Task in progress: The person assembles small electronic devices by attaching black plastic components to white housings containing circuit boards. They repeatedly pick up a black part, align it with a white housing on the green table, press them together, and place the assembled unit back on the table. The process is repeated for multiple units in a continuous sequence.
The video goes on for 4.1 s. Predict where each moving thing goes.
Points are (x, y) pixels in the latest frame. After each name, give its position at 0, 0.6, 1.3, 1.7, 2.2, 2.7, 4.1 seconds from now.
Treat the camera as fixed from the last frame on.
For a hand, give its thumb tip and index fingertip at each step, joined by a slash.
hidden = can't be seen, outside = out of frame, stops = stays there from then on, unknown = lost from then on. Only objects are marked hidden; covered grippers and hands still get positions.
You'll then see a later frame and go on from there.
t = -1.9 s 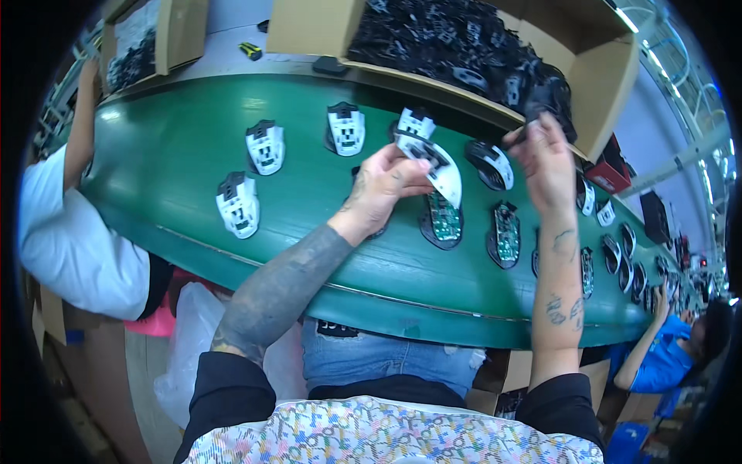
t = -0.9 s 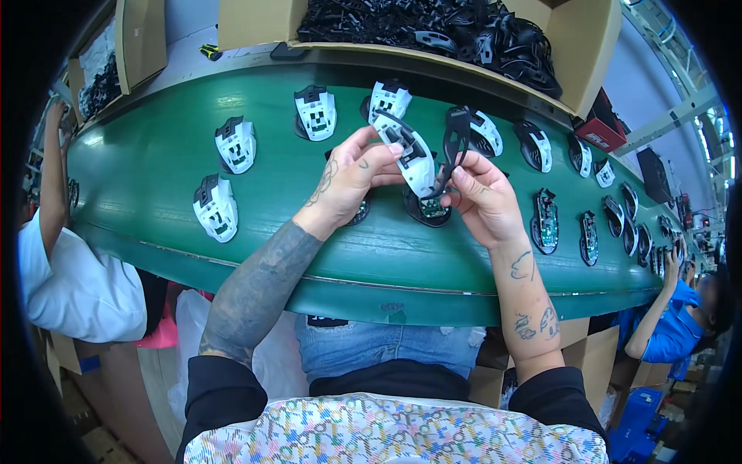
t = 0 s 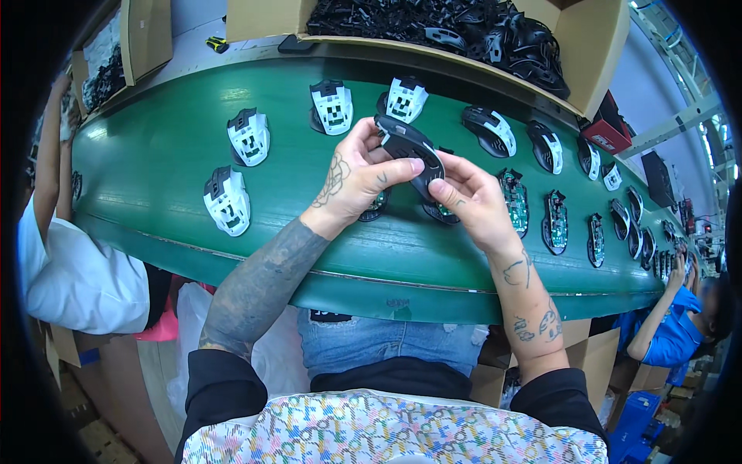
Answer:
white mouse housing: (410, 151) (301, 103) (242, 134) stops
black curved side panel: (413, 155) (278, 115) (233, 147) stops
white mouse housing: (227, 202) (227, 202) (225, 202) (243, 164) (356, 124) (364, 153) (369, 151)
small black button piece: hidden hidden hidden hidden hidden (418, 151) (389, 153)
left hand: (415, 163)/(403, 130) (266, 69)/(318, 66) (250, 197)/(217, 168) (236, 157)/(279, 129) (375, 111)/(382, 103) (368, 136)/(383, 127) (381, 168)/(366, 120)
right hand: (432, 184)/(429, 154) (424, 181)/(432, 148) (461, 74)/(462, 68) (384, 26)/(381, 12) (415, 19)/(414, 7) (421, 150)/(420, 137) (397, 156)/(399, 142)

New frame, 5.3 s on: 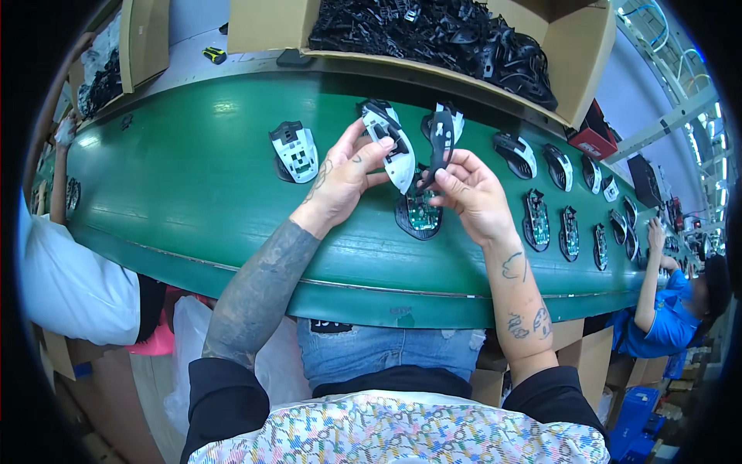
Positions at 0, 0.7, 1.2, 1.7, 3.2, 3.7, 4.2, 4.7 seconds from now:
white mouse housing: (390, 145) (399, 158) (396, 157) (395, 157) (386, 161) (384, 166) (264, 157) (264, 157)
black curved side panel: (441, 144) (414, 156) (407, 160) (406, 153) (388, 164) (381, 170) (252, 173) (252, 173)
left hand: (387, 143)/(383, 119) (404, 155)/(387, 127) (401, 154)/(382, 130) (397, 149)/(382, 135) (397, 183)/(385, 144) (358, 143)/(379, 137) (244, 124)/(240, 129) (253, 54)/(250, 48)
right hand: (440, 174)/(438, 157) (428, 177)/(431, 159) (420, 181)/(424, 171) (420, 177)/(424, 174) (404, 194)/(406, 165) (404, 203)/(405, 165) (398, 202)/(403, 171) (441, 187)/(446, 173)

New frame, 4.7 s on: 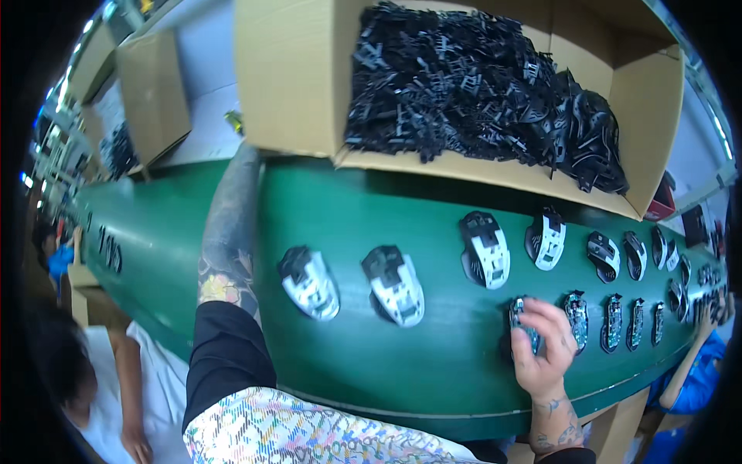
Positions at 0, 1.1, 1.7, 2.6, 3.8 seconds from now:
black and white mouse shell: hidden (215, 251) (208, 263) (195, 291) (195, 291)
black plastic tray: hidden hidden hidden (376, 456) outside
left hand: (282, 108)/(277, 99) (193, 247)/(182, 243) (257, 94)/(256, 89) outside outside
right hand: (517, 330)/(525, 317) (498, 347)/(500, 344) (508, 349)/(511, 341) (408, 462)/(390, 435) outside

